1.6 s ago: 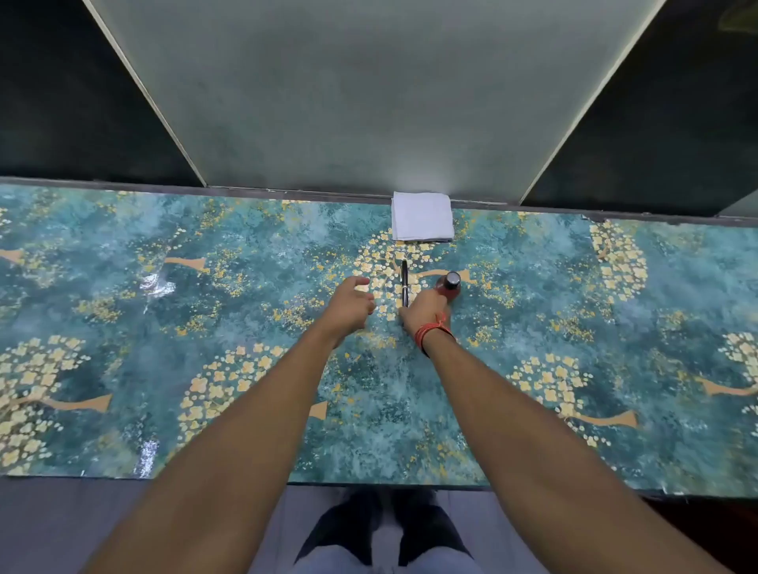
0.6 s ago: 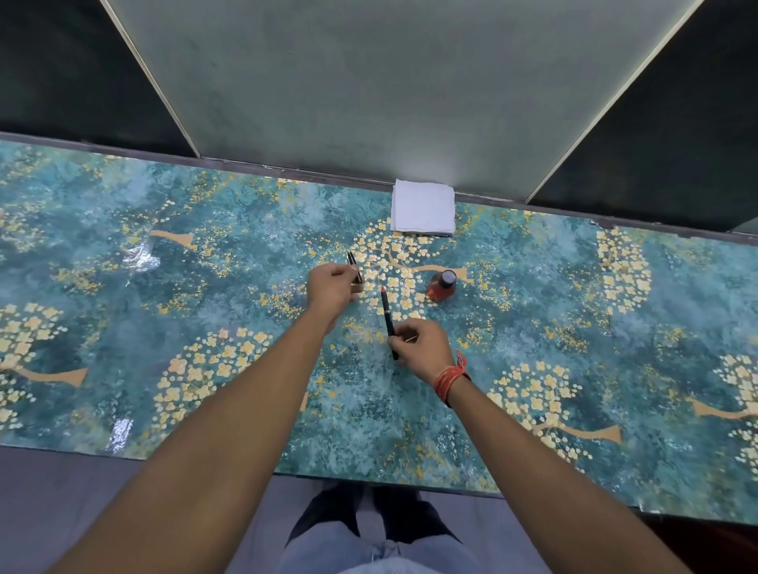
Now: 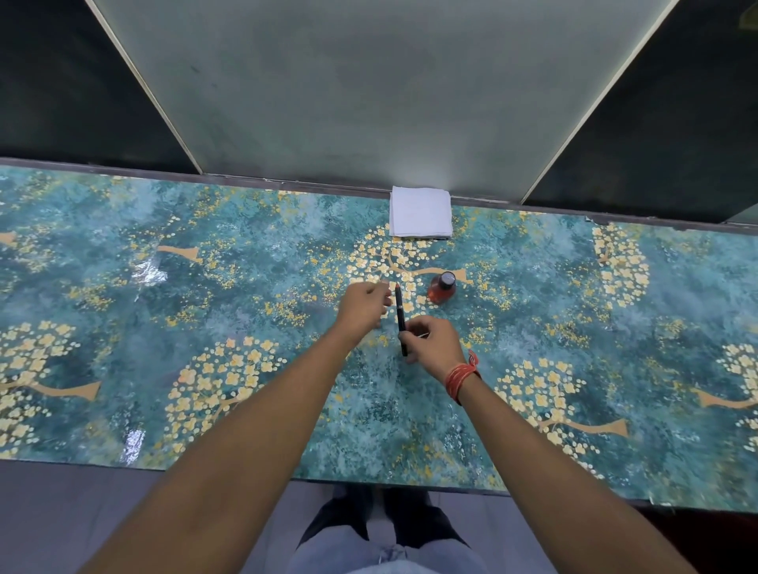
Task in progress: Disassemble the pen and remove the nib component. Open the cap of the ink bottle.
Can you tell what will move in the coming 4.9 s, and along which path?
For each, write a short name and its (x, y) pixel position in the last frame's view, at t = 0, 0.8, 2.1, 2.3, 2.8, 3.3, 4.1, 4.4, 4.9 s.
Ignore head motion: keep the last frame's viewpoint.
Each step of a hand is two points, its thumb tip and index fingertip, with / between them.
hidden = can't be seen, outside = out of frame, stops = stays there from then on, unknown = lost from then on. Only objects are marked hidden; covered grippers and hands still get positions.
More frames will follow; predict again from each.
black pen barrel: (403, 335) (420, 334) (423, 319) (425, 323) (422, 316) (411, 337) (412, 357) (430, 374) (430, 374)
pen nib section: (399, 297) (404, 300) (393, 302) (390, 300) (385, 307) stops
red ink bottle: (441, 290) (441, 290) (441, 290) (441, 290) (441, 290) (441, 290) (441, 290) (441, 290) (439, 310)
round black bottle cap: (447, 279) (447, 279) (447, 279) (447, 279) (447, 279) (447, 279) (447, 279) (447, 279) (448, 301)
left hand: (384, 281)/(389, 302) (409, 293)/(408, 302) (397, 289)/(395, 299) (398, 297)/(392, 311) (388, 308)/(381, 317) (404, 333)/(413, 338) (372, 316)/(381, 312) (397, 305)/(398, 313) (432, 320)/(424, 298)
right hand: (403, 333)/(402, 334) (409, 306)/(399, 318) (411, 318)/(420, 320) (412, 321)/(424, 324) (417, 320)/(417, 320) (426, 332)/(424, 337) (408, 357)/(412, 354) (419, 320)/(430, 314) (439, 301)/(448, 310)

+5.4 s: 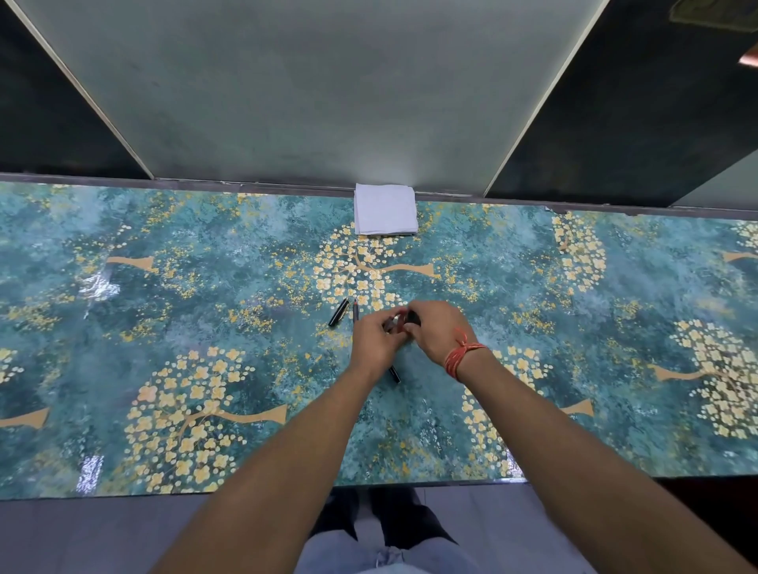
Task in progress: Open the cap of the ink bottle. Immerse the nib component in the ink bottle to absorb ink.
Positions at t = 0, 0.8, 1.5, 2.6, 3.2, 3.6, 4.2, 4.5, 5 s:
ink converter with orange end: hidden hidden hidden (359, 343) (432, 335) (431, 332) (427, 332) (428, 326) (429, 332)
round black bottle cap: (412, 317) (407, 317) (408, 317) (421, 355) hidden hidden hidden hidden hidden
left hand: (411, 334)/(409, 312) (411, 335)/(414, 323) (409, 332)/(410, 318) (372, 333)/(395, 338) (425, 330)/(432, 339) (432, 325)/(436, 331) stops
right hand: (408, 320)/(411, 318) (407, 312)/(414, 308) (406, 316)/(412, 318) (419, 357)/(421, 352) (442, 336)/(443, 344) (437, 318)/(441, 327) (431, 316)/(438, 328) (431, 318)/(439, 329) (433, 311)/(441, 333)

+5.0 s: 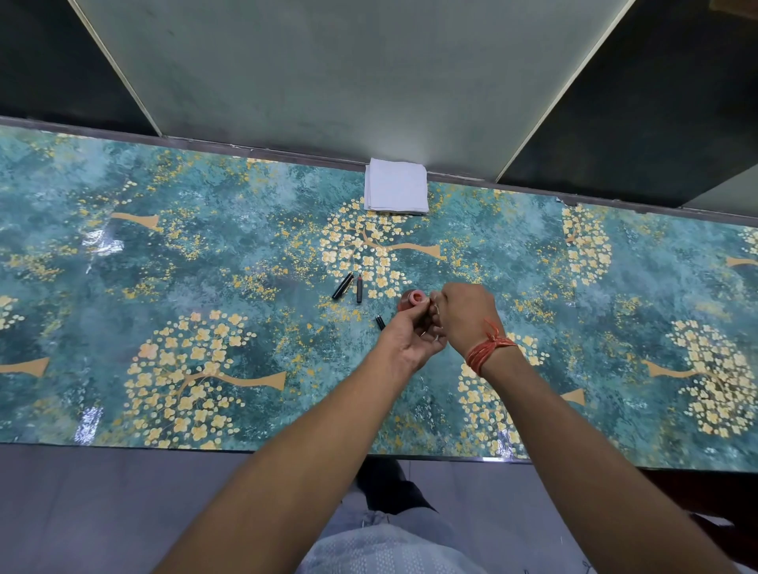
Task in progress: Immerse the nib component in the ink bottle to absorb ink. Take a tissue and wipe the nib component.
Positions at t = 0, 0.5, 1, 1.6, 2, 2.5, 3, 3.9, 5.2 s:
ink converter with orange end: (434, 310) (431, 304) (431, 311) (432, 310) (431, 303) (433, 308) (431, 308) (415, 313) (359, 225)
left hand: (433, 306)/(438, 306) (431, 305)/(435, 308) (427, 304)/(431, 307) (427, 304)/(430, 308) (428, 303)/(431, 306) (429, 303)/(431, 307) (430, 301)/(432, 308) (422, 315)/(420, 315) (363, 236)/(360, 236)
right hand: (439, 290)/(445, 312) (435, 293)/(442, 303) (435, 289)/(441, 307) (435, 289)/(445, 313) (434, 296)/(442, 312) (435, 290)/(445, 315) (439, 287)/(444, 318) (443, 257)/(438, 267) (400, 190)/(394, 197)

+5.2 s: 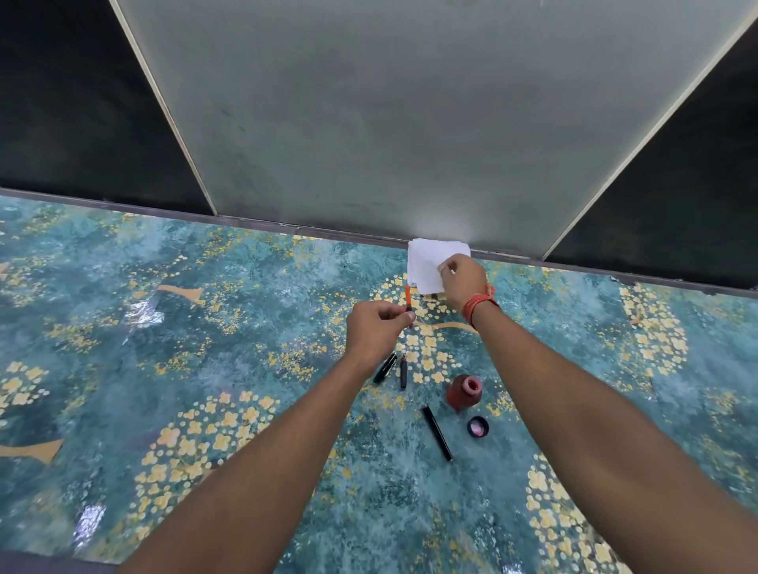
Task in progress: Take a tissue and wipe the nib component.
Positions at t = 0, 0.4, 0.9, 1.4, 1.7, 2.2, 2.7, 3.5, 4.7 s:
ink converter with orange end: (409, 302) (423, 300) (435, 311) (451, 324) (461, 332) (459, 344) (457, 355) (445, 338) (461, 404)
white tissue sheet: (435, 264) (453, 273) (471, 272) (471, 282) (542, 283) (470, 344) (521, 343) (463, 398) (485, 439)
left hand: (412, 314)/(409, 314) (426, 314)/(425, 314) (472, 335)/(468, 354) (479, 350)/(484, 343) (451, 352)/(457, 351) (453, 364)/(460, 370) (447, 370)/(456, 367) (436, 359)/(446, 349) (460, 427)/(470, 420)
right hand: (447, 267)/(441, 273) (498, 258)/(493, 254) (472, 307)/(475, 311) (499, 302)/(494, 296) (558, 288)/(559, 283) (464, 333)/(473, 334) (522, 323)/(547, 316) (460, 370)/(468, 362) (490, 424)/(487, 413)

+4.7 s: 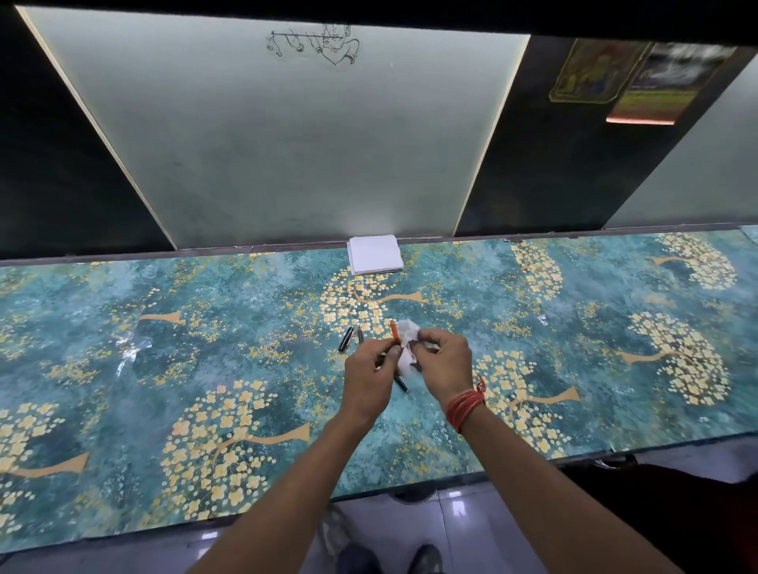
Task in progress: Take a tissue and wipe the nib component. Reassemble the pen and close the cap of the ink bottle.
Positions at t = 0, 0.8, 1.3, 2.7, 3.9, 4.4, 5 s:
black pen barrel: (399, 382) (399, 382) (399, 382) (399, 382) (399, 382) (393, 372) (374, 377)
ink converter with orange end: (394, 334) (450, 411) (439, 471) (389, 506) (423, 435) (413, 356) (386, 340)
white tissue sheet: (407, 343) (473, 404) (437, 487) (412, 486) hidden hidden hidden
left hand: (396, 348)/(403, 343) (457, 430)/(463, 422) (432, 492)/(433, 474) (391, 520)/(390, 510) (401, 457)/(395, 444) (395, 366)/(387, 379) (384, 372)/(382, 367)
right hand: (415, 341)/(412, 335) (480, 416)/(469, 411) (436, 504)/(431, 470) (410, 498)/(410, 479) (422, 437)/(421, 433) (418, 355)/(418, 352) (386, 339)/(387, 337)

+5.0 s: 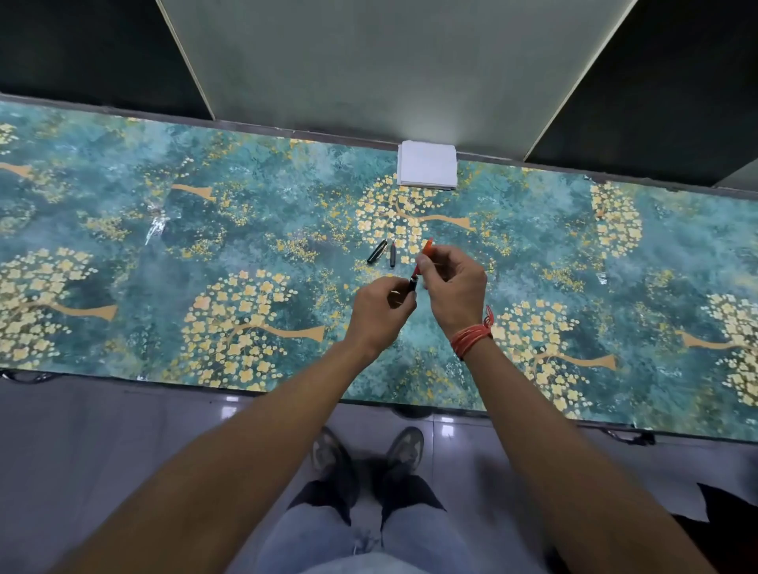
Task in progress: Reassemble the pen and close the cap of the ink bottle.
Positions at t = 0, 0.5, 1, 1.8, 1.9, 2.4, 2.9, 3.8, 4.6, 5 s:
black pen barrel: (399, 297) (387, 286) (362, 289) (362, 271) (367, 272) (373, 274) (376, 267) (343, 266) (360, 273) (347, 280)
pen nib section: (392, 254) (392, 254) (393, 255) (391, 245) (393, 245) (395, 249) (398, 251) (353, 248) (369, 252) (354, 263)
ink converter with orange end: (422, 259) (406, 262) hidden hidden hidden hidden hidden hidden hidden hidden
left hand: (412, 293)/(410, 287) (407, 278)/(404, 274) (376, 291)/(374, 284) (378, 272)/(377, 265) (381, 273)/(381, 265) (390, 273)/(389, 264) (392, 270)/(391, 262) (352, 265)/(348, 244) (368, 270)/(369, 259) (356, 281)/(357, 275)
right hand: (422, 258)/(423, 256) (406, 266)/(416, 242) (396, 251)/(401, 252) (387, 250)/(387, 246) (390, 250)/(389, 246) (395, 250)/(398, 243) (396, 242)/(398, 246) (361, 240)/(350, 244) (364, 246)/(363, 253) (373, 243)/(387, 249)

